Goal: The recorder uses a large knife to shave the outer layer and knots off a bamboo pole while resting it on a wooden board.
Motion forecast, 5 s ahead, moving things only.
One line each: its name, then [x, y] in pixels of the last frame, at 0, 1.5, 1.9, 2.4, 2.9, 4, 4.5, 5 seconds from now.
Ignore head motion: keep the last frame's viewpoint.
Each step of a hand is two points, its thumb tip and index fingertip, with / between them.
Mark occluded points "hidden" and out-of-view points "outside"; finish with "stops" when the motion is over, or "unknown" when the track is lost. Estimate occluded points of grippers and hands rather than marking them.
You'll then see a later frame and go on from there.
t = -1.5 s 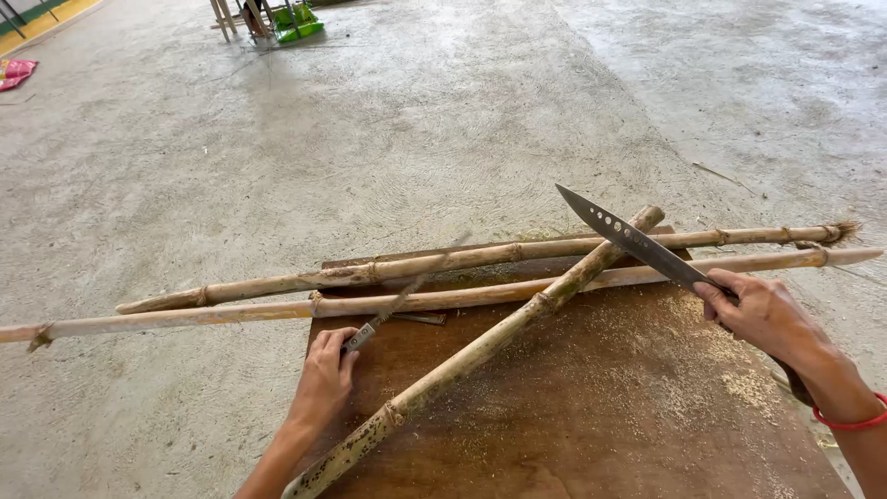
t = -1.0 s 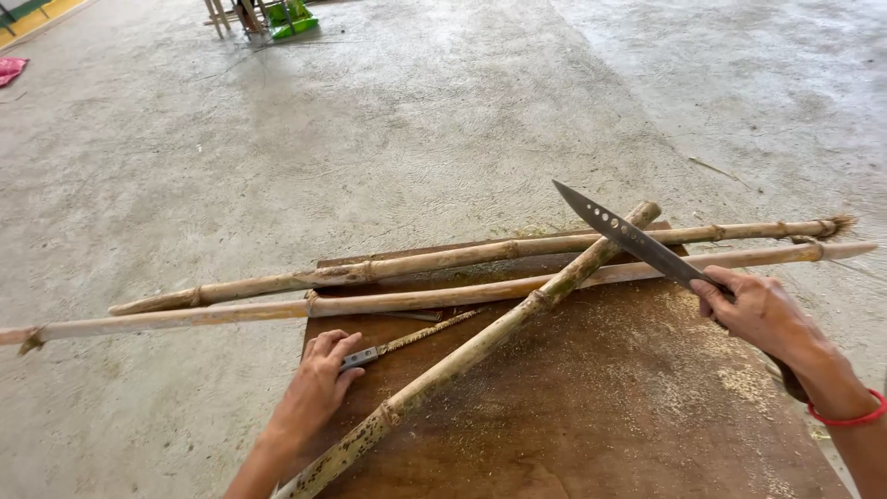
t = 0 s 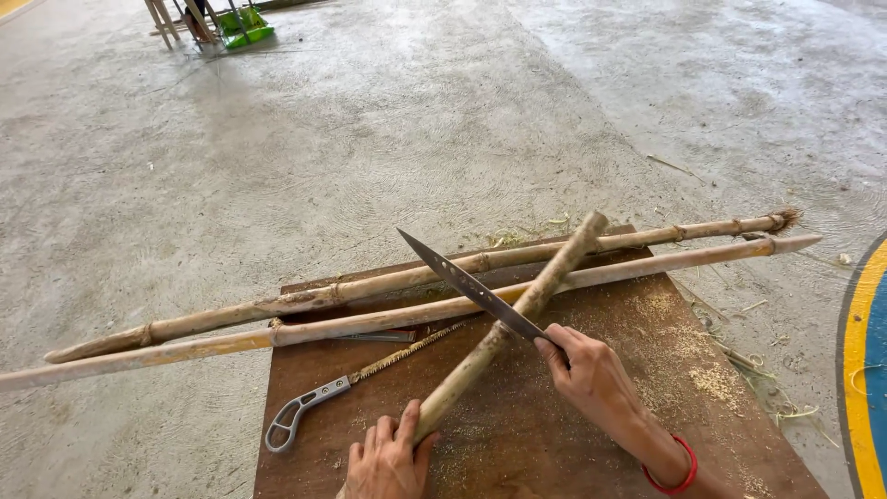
large knife with holes in blade: [516, 322] [521, 298] [527, 278] [519, 277] [556, 235] [564, 230] [513, 329] [511, 335]
short mottled bamboo pole: [460, 380] [444, 369] stops
left hand: [432, 439]/[412, 399] [419, 432]/[395, 395] [421, 428]/[395, 394] [423, 429]/[398, 394] [423, 430]/[401, 389] [419, 415]/[401, 396] stops
right hand: [545, 344]/[552, 353] [554, 321]/[557, 329] [559, 306]/[555, 303] [552, 300]/[550, 298] [578, 256]/[580, 260] [589, 255]/[592, 265] [533, 348]/[543, 332] [520, 358]/[540, 348]

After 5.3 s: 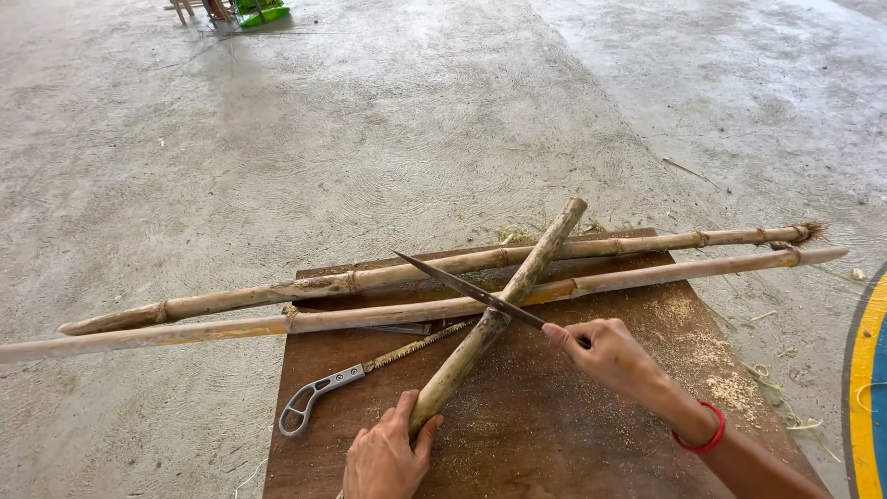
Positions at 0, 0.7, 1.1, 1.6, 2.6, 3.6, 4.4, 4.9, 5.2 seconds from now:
large knife with holes in blade: [521, 315] [531, 317] [558, 327] [526, 378] [572, 307] [544, 361] [580, 327] [546, 366] [622, 291]
short mottled bamboo pole: [452, 371] [465, 364] [462, 375] [461, 379] [450, 369] [467, 361] [475, 360] [471, 365] [479, 365]
left hand: [436, 423]/[409, 398] [451, 407]/[429, 411] [443, 425]/[414, 421] [443, 426]/[417, 418] [395, 456]/[377, 438] [426, 434]/[399, 419] [431, 447]/[402, 412] [434, 449]/[405, 412] [442, 446]/[410, 424]
right hand: [553, 337]/[557, 357] [542, 342]/[561, 335] [548, 354]/[577, 346] [534, 393]/[559, 372] [565, 327]/[591, 319] [554, 360]/[578, 343] [578, 341]/[597, 331] [560, 375]/[578, 356] [615, 309]/[636, 298]

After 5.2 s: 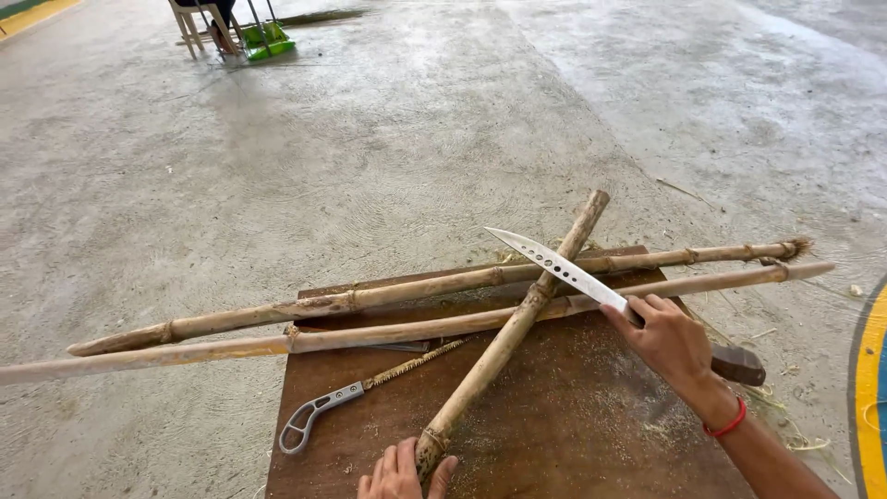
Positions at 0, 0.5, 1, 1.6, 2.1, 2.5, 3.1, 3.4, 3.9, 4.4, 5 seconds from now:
large knife with holes in blade: [617, 302] [558, 367] [619, 302] [608, 332] [604, 331] [541, 386] [601, 315] [592, 331] [594, 327] [576, 351] [583, 351]
short mottled bamboo pole: [480, 377] [483, 378] [486, 375] [489, 380] [484, 378] [495, 364] [495, 378] stops
left hand: [444, 459]/[413, 437] [442, 463]/[411, 436] [448, 459]/[419, 430] [452, 466]/[423, 435] [448, 463]/[418, 433] [449, 460]/[419, 435] [454, 470]/[426, 439] [456, 472]/[428, 441] [446, 475]/[423, 468] [436, 478]/[408, 448] [440, 475]/[413, 443]
right hand: [611, 319]/[631, 309] [570, 382]/[584, 360] [611, 317]/[632, 313] [602, 354]/[625, 325] [617, 359]/[643, 348] [574, 410]/[601, 397] [615, 340]/[632, 339] [612, 355]/[627, 358] [616, 355]/[637, 362] [603, 373]/[613, 362] [602, 376]/[618, 374]

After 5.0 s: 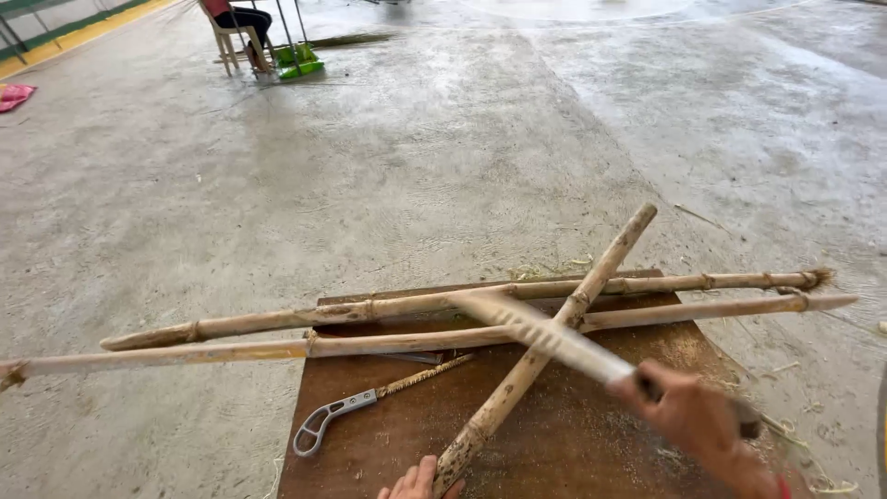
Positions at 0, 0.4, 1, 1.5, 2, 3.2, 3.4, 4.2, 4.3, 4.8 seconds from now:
large knife with holes in blade: [603, 365] [631, 341] [591, 401] [663, 351] [579, 409] [603, 387] [589, 395] [664, 341] [594, 401] [643, 344]
short mottled bamboo pole: [509, 391] [509, 389] [509, 393] [515, 384] [528, 376] [526, 384] [524, 387] [539, 386] [533, 391] [522, 371]
left hand: [457, 485]/[430, 452] [461, 480]/[433, 453] [460, 484]/[433, 451] [462, 487]/[433, 456] [458, 478]/[433, 452] [463, 483]/[438, 457] [464, 484]/[438, 457] outside/[447, 462] outside/[448, 466] [453, 491]/[429, 446]
right hand: [623, 389]/[638, 389] [647, 372]/[670, 371] [627, 417]/[640, 407] [677, 382]/[703, 382] [614, 429]/[632, 419] [628, 419]/[655, 408] [614, 430]/[636, 418] [671, 368]/[690, 356] [624, 428]/[644, 421] [654, 377]/[679, 386]

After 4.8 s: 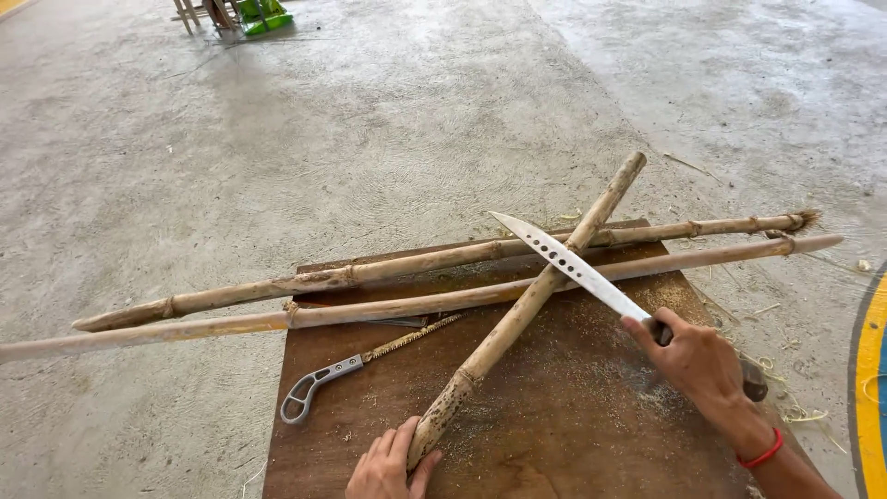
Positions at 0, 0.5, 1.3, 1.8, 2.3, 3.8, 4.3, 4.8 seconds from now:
large knife with holes in blade: [619, 302] [609, 316] [618, 302] [633, 289] [641, 276] [664, 243] [665, 250] [653, 250]
short mottled bamboo pole: [502, 335] [500, 339] [499, 336] [497, 339] [481, 349] [489, 309] [495, 310] [485, 307]
left hand: [437, 455]/[412, 413] [426, 460]/[409, 417] [416, 464]/[395, 434] [410, 468]/[393, 442] [411, 462]/[388, 438] [440, 383]/[414, 389] [445, 384]/[418, 379] [428, 362]/[414, 392]
right hand: [630, 334]/[655, 341] [620, 339]/[640, 327] [623, 325]/[647, 332] [640, 307]/[665, 312] [648, 302]/[670, 301] [665, 264]/[687, 276] [666, 272]/[695, 256] [659, 272]/[678, 275]

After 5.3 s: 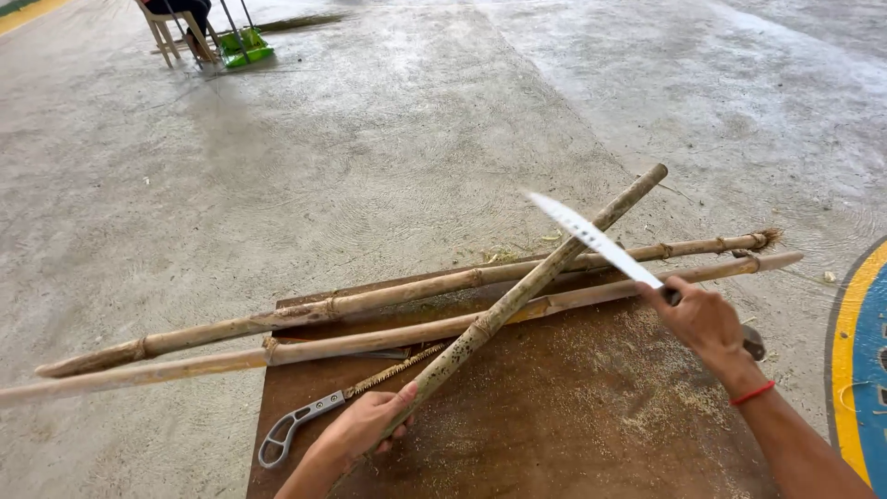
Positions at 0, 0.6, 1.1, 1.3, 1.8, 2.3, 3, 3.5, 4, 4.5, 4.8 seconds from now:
large knife with holes in blade: [640, 274] [604, 310] [601, 318] [667, 272] [614, 313] [631, 298] [613, 326] [586, 344] [618, 318] [549, 364] [524, 369]
short mottled bamboo pole: [478, 333] [476, 333] [475, 334] [477, 333] [472, 335] [473, 334] [473, 338] [473, 331] [476, 330] [472, 353] [468, 360]
left hand: [410, 388]/[406, 428] [408, 387]/[405, 429] [407, 380]/[402, 419] [412, 386]/[403, 426] [422, 405]/[407, 402] [416, 404]/[406, 402] [414, 405]/[400, 396] [407, 395]/[393, 390] [410, 391]/[394, 395] [432, 419]/[403, 415] [433, 415]/[402, 415]
right hand: [645, 295]/[664, 298] [622, 337]/[638, 331] [624, 349]/[642, 338] [670, 297]/[693, 298] [629, 336]/[640, 327] [640, 322]/[654, 315] [627, 351]/[640, 341] [612, 370]/[629, 361] [625, 348]/[637, 334] [570, 389]/[597, 392] [542, 402]/[568, 398]

